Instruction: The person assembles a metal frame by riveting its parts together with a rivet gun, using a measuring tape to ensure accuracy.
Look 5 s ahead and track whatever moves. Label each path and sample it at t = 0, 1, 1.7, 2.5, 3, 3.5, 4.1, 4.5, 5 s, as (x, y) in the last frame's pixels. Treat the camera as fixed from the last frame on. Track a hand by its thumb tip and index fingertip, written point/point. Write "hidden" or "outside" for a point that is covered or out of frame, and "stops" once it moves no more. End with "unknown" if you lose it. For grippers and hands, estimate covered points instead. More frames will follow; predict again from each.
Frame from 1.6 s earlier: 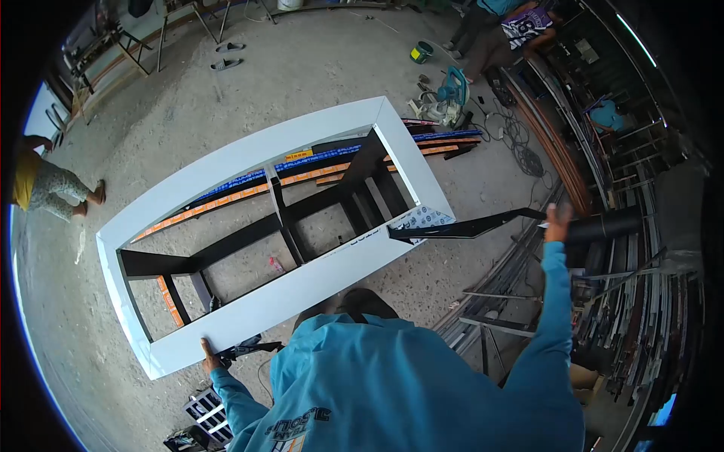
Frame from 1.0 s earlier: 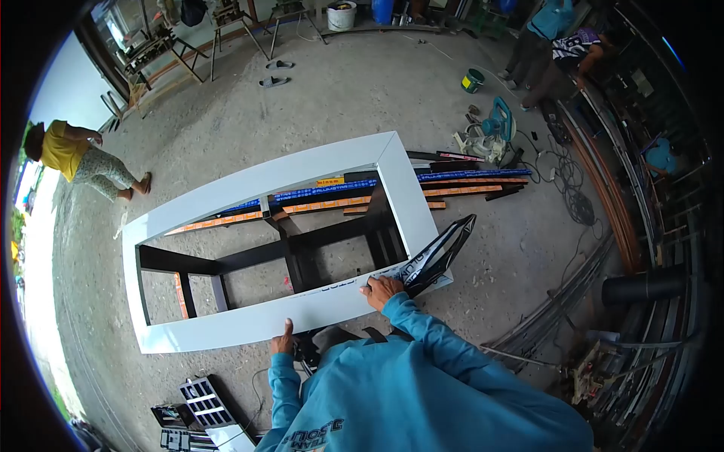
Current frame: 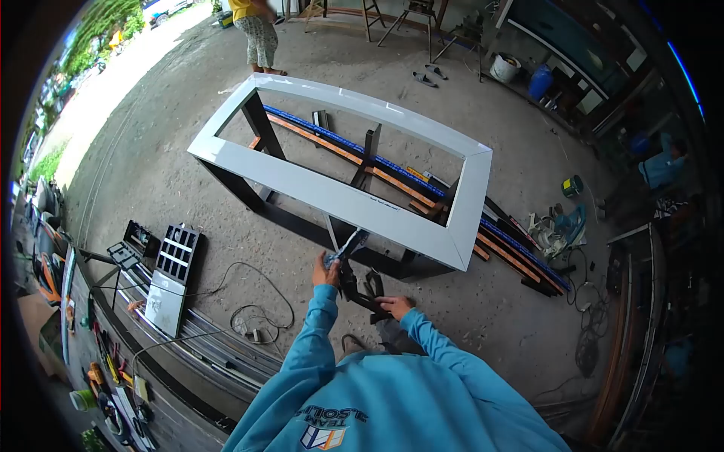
crumpled black protective film: (356, 285) (379, 304) (428, 320) (278, 408) (287, 317) (234, 160) (239, 167) (239, 166) (235, 162)
left hand: (335, 259)/(322, 249) (341, 328)/(366, 303) (414, 326)/(400, 313) (266, 402)/(261, 404) (266, 309)/(288, 308) (197, 207)/(200, 207) (192, 158)/(193, 158) (193, 159)/(193, 159) (196, 162)/(200, 163)
right hand: (381, 304)/(376, 300) (372, 323)/(384, 285) (433, 324)/(425, 303) (306, 420)/(282, 385) (287, 333)/(272, 303) (238, 172)/(235, 147) (243, 177)/(242, 155) (242, 178)/(243, 154) (225, 172)/(242, 156)

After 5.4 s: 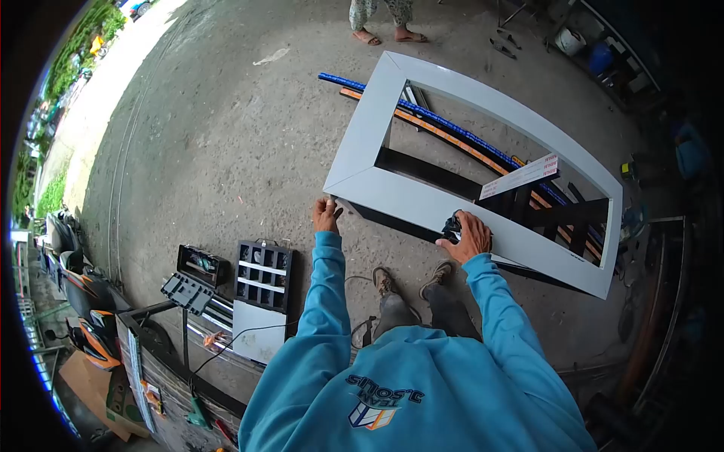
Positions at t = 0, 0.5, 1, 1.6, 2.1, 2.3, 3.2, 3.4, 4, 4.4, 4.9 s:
crumpled black protective film: (452, 229) (460, 270) (568, 438) (590, 371) (547, 296) (549, 297) (552, 295) (598, 330) (592, 313) (537, 278) (519, 274)
left hand: (329, 199)/(331, 199) (405, 262)/(407, 266) (485, 298)/(479, 288) (598, 372)/(590, 354) (557, 301)/(540, 286) (560, 303)/(542, 283) (552, 312)/(551, 285) (595, 342)/(599, 321) (599, 322)/(599, 301) (543, 270)/(537, 263) (525, 266)/(517, 258)
right hand: (445, 238)/(462, 211) (454, 280)/(434, 227) (577, 428)/(577, 431) (606, 365)/(601, 359) (559, 284)/(551, 283) (565, 282)/(560, 282) (628, 377)/(625, 378) (624, 360)/(623, 361) (592, 298)/(591, 289) (580, 271)/(590, 256) (579, 266)/(587, 253)

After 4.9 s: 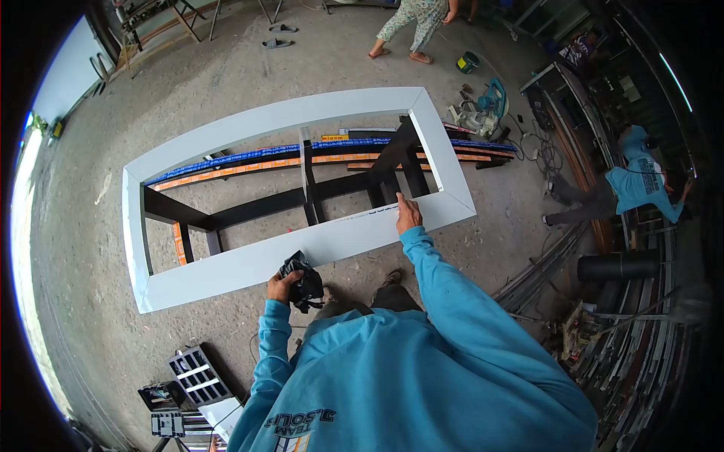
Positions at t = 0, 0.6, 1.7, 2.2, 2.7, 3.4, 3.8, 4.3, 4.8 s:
crumpled black protective film: (303, 282) (322, 304) (569, 186) (552, 125) (509, 68) (396, 28) (343, 21) (411, 79) (407, 82)
left hand: (299, 273)/(295, 266) (322, 301)/(315, 283) (566, 171)/(563, 166) (553, 109)/(551, 115) (499, 58)/(496, 62) outside outside (484, 176)/(481, 184) (469, 219)/(467, 223)
right hand: (401, 211)/(400, 193) (379, 213)/(382, 188) (544, 227)/(530, 218) (546, 133)/(544, 132) (506, 60)/(502, 61) (401, 30)/(396, 29) (342, 27)/(334, 28) (410, 85)/(397, 87) (403, 90)/(393, 90)

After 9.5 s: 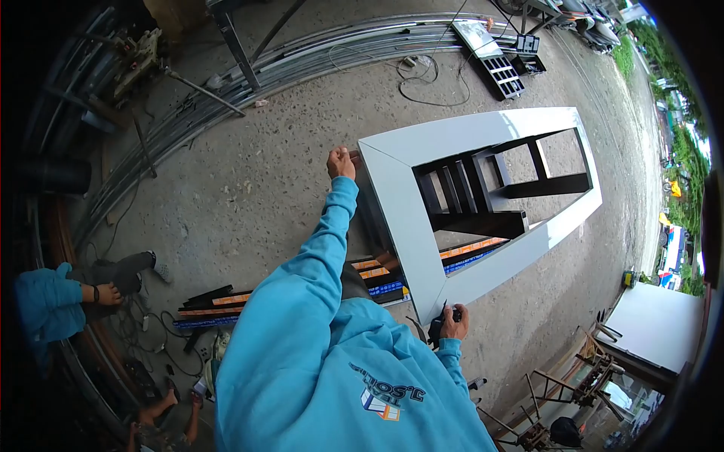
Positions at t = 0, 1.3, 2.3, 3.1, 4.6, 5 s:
crumpled black protective film: (441, 325) (443, 319) (445, 320) (441, 322) (441, 403) (425, 442)
left hand: (346, 148)/(344, 147) (349, 142)/(352, 139) (349, 144)/(349, 141) (344, 163)/(350, 164) (418, 316)/(443, 306) (473, 424)/(496, 403)
right hand: (448, 308)/(456, 307) (447, 309)/(456, 308) (449, 310)/(456, 308) (448, 311)/(457, 308) (476, 390)/(459, 391) (452, 435)/(449, 428)

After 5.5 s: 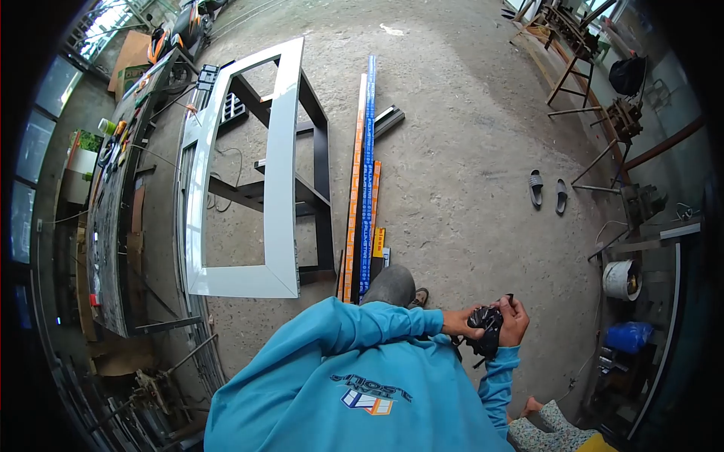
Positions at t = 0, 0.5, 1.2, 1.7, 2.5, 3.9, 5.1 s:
crumpled black protective film: (484, 329) (458, 113) outside outside (247, 6) (148, 124) (87, 210)
left hand: (483, 330)/(489, 310) (462, 130)/(466, 132) (431, 0)/(434, 3) outside (241, 6)/(241, 7) (147, 121)/(149, 130) (108, 223)/(108, 226)
right hand: (504, 298)/(502, 297) (503, 141)/(505, 139) outside outside outside/(242, 4) (146, 118)/(143, 126) (115, 192)/(112, 193)

